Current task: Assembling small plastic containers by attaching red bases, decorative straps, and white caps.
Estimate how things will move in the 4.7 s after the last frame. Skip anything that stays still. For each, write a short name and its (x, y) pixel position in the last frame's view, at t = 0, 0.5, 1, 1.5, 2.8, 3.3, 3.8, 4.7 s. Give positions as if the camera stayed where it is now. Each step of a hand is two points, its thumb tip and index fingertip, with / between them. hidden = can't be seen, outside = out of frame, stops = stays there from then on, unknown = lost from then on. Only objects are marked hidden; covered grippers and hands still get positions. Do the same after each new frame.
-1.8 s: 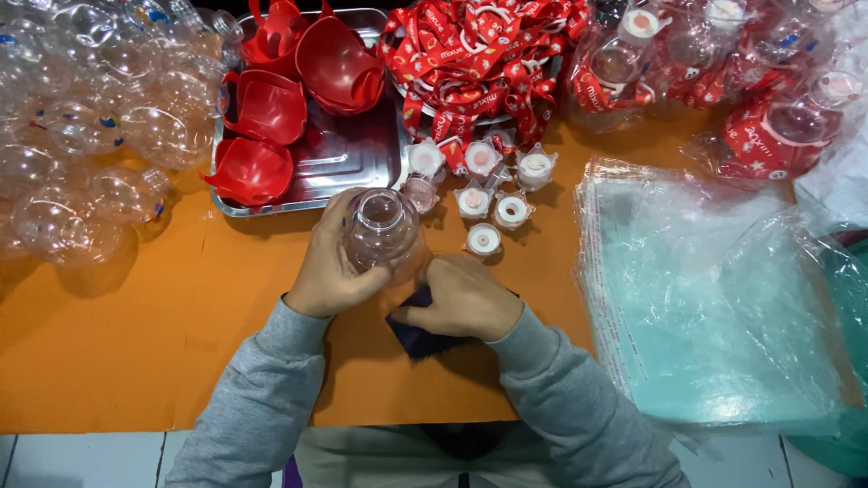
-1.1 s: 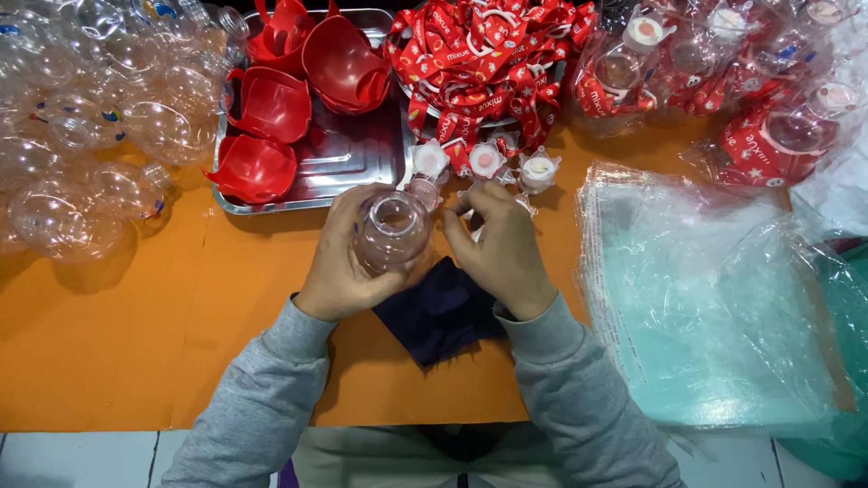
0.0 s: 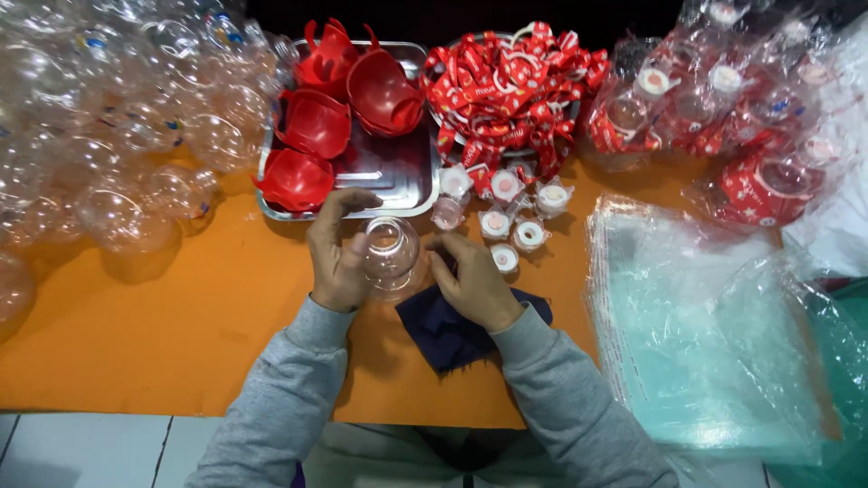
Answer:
red plastic base: (296, 180) (296, 180) (293, 171) (295, 173) (328, 161) (339, 175) (334, 197) (460, 217)
red plastic base: hidden hidden hidden hidden (340, 168) (365, 157) stops
left hand: (362, 238)/(372, 198) (308, 201)/(292, 192) (310, 197)/(300, 197) (289, 180)/(285, 172) (269, 154)/(269, 142) (284, 146)/(284, 134) (266, 180)/(266, 173) (412, 217)/(407, 201)
right hand: (429, 250)/(421, 246) (426, 248)/(419, 246) (425, 248)/(419, 247) (425, 247)/(418, 245) (449, 213)/(440, 210) (434, 218)/(425, 218) (439, 253)/(446, 196) (423, 259)/(505, 184)

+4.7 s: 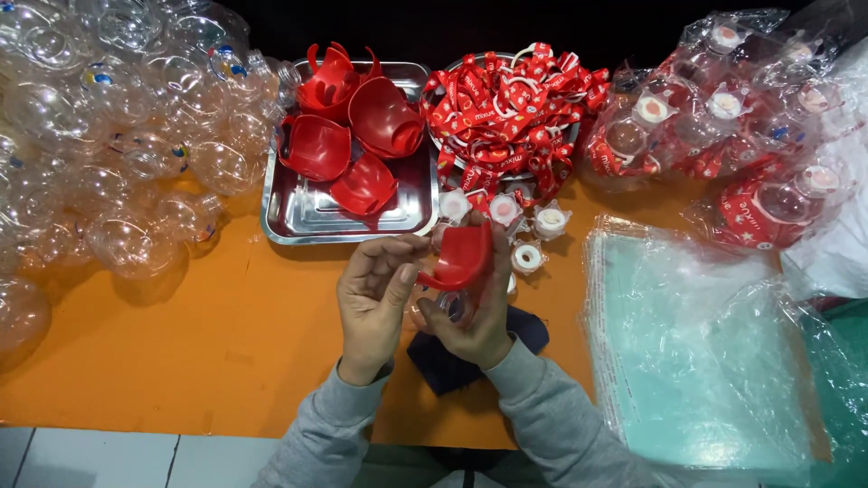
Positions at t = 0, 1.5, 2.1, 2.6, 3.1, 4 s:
clear plastic bottle: (437, 306) (379, 291) (358, 282) (373, 287) (359, 276) (365, 272)
red plastic base: (460, 258) (449, 254) (416, 273) (417, 278) (407, 280) (414, 290)
left hand: (412, 266)/(408, 248) (383, 282)/(387, 256) (311, 256)/(343, 234) (351, 276)/(356, 232) (315, 258)/(330, 226) (387, 285)/(344, 222)
right hand: (423, 300)/(504, 230) (469, 265)/(469, 223) (432, 273)/(422, 259) (432, 271)/(423, 268) (405, 285)/(420, 262) (409, 300)/(433, 279)

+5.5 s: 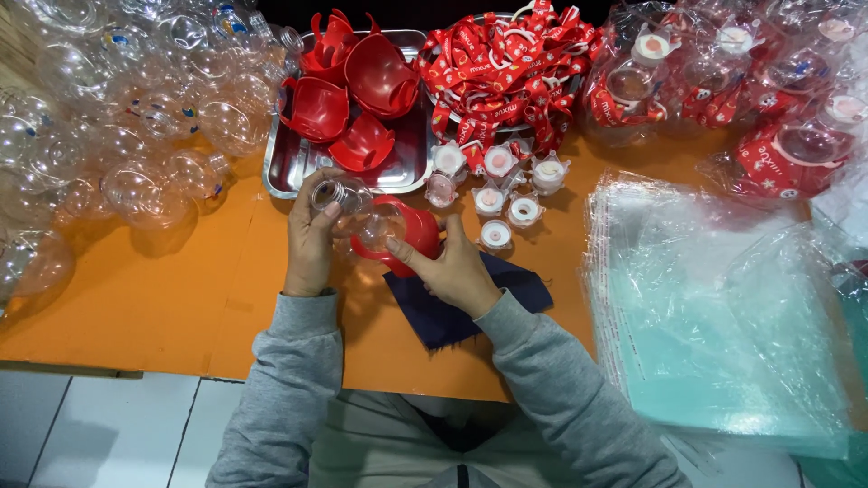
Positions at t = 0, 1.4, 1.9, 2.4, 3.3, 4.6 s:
clear plastic bottle: (353, 216) (353, 216) (352, 213) (353, 214) (379, 223) (377, 236)
red plastic base: (399, 235) (396, 235) (395, 235) (394, 235) (395, 243) (391, 253)
left hand: (331, 200)/(335, 168) (325, 202)/(340, 170) (327, 200)/(339, 173) (327, 198)/(337, 173) (394, 261)/(360, 174) (408, 266)/(360, 211)
right hand: (384, 239)/(426, 229) (381, 237)/(423, 227) (376, 238)/(423, 226) (373, 242)/(421, 227) (370, 274)/(409, 215) (389, 287)/(403, 212)

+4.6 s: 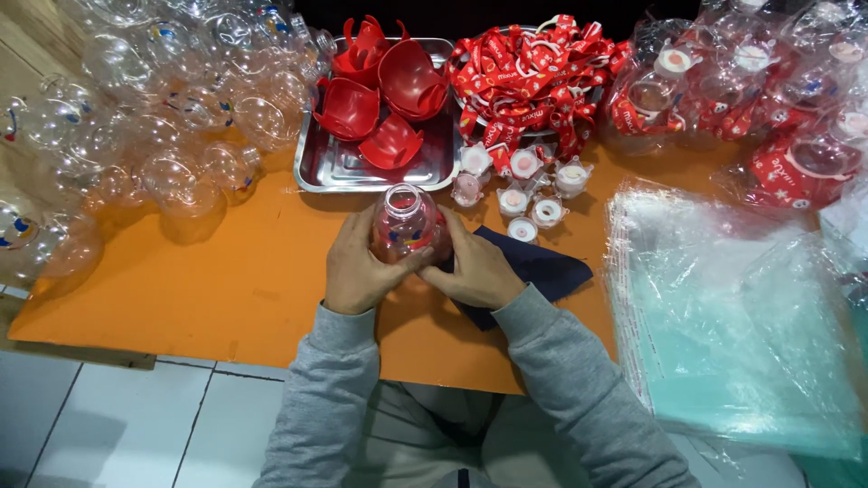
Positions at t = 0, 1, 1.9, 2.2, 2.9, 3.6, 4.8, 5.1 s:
clear plastic bottle: (406, 226) (408, 226) (409, 220) (411, 221) (399, 228) (387, 221) (392, 225) (397, 225)
left hand: (435, 255)/(390, 202) (432, 254)/(395, 205) (444, 258)/(400, 203) (443, 257)/(400, 204) (436, 259)/(389, 199) (434, 252)/(376, 189) (435, 252)/(389, 196) (438, 250)/(393, 194)
right hand: (416, 275)/(429, 206) (400, 279)/(430, 204) (410, 274)/(435, 199) (412, 271)/(433, 200) (423, 277)/(428, 217) (440, 243)/(425, 209) (450, 246)/(449, 237) (449, 253)/(449, 239)

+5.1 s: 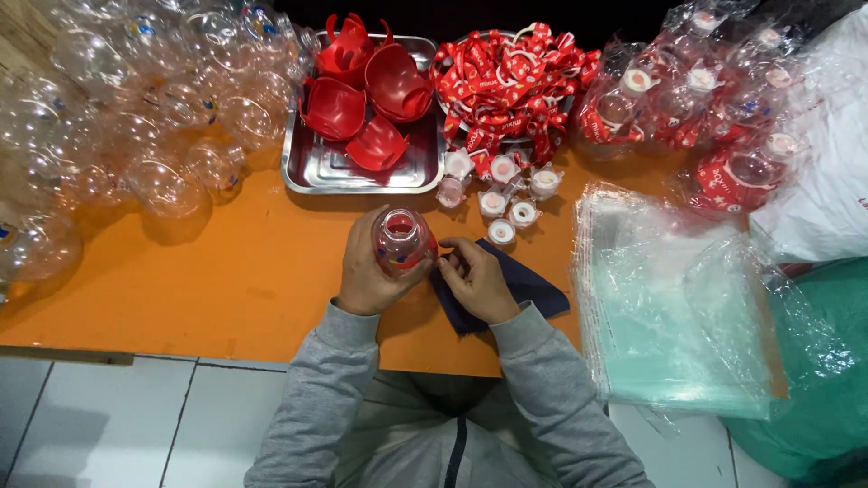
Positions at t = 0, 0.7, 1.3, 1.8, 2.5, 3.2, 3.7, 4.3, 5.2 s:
red patterned strap with white ring: hidden hidden hidden hidden (516, 47) (570, 54) (542, 231) (517, 273) (522, 298)
left hand: (435, 261)/(393, 209) (436, 266)/(388, 203) (402, 270)/(376, 203) (372, 175)/(391, 160) (426, 134)/(425, 119) (479, 152)/(463, 76) (518, 219)/(526, 188) (497, 246)/(506, 233) (521, 289)/(529, 256)
right hand: (441, 259)/(440, 245) (443, 264)/(442, 245) (485, 206)/(488, 186) (514, 100)/(528, 94) (521, 23)/(527, 29) outside (591, 199)/(548, 197) (540, 308)/(561, 231) (548, 270)/(534, 257)

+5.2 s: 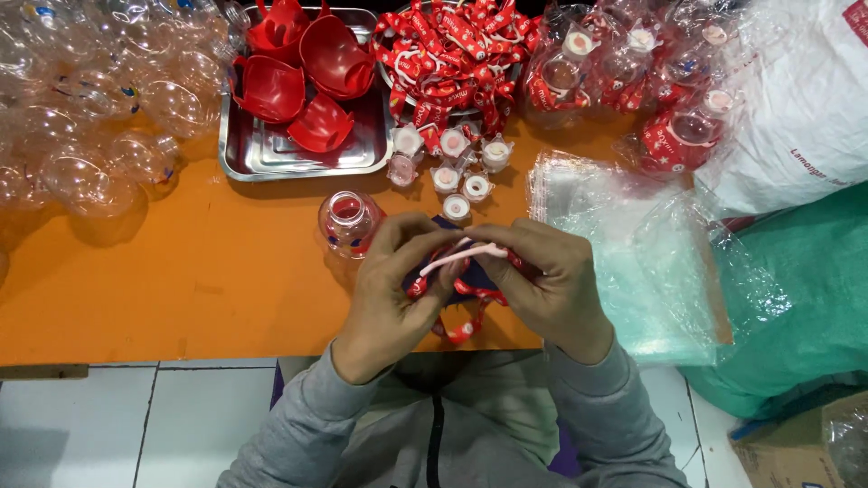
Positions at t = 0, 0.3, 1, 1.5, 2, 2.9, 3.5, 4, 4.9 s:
red patterned strap with white ring: (458, 275) (477, 265) (504, 251) (470, 248) (401, 244) (388, 265) (394, 275) (391, 282) (396, 297)
left hand: (458, 266)/(463, 232) (442, 287)/(447, 258) (436, 261)/(437, 266) (433, 250)/(440, 238) (249, 259)/(233, 255) (253, 258)/(284, 274) (246, 251)/(263, 272) (306, 251)/(331, 241) (348, 284)/(353, 255)
right hand: (480, 245)/(466, 233) (502, 219)/(499, 257) (530, 191)/(556, 250) (497, 248)/(500, 242) (563, 214)/(560, 193) (537, 234)/(512, 222) (552, 258)/(549, 284) (491, 293)/(489, 270) (431, 273)/(417, 284)

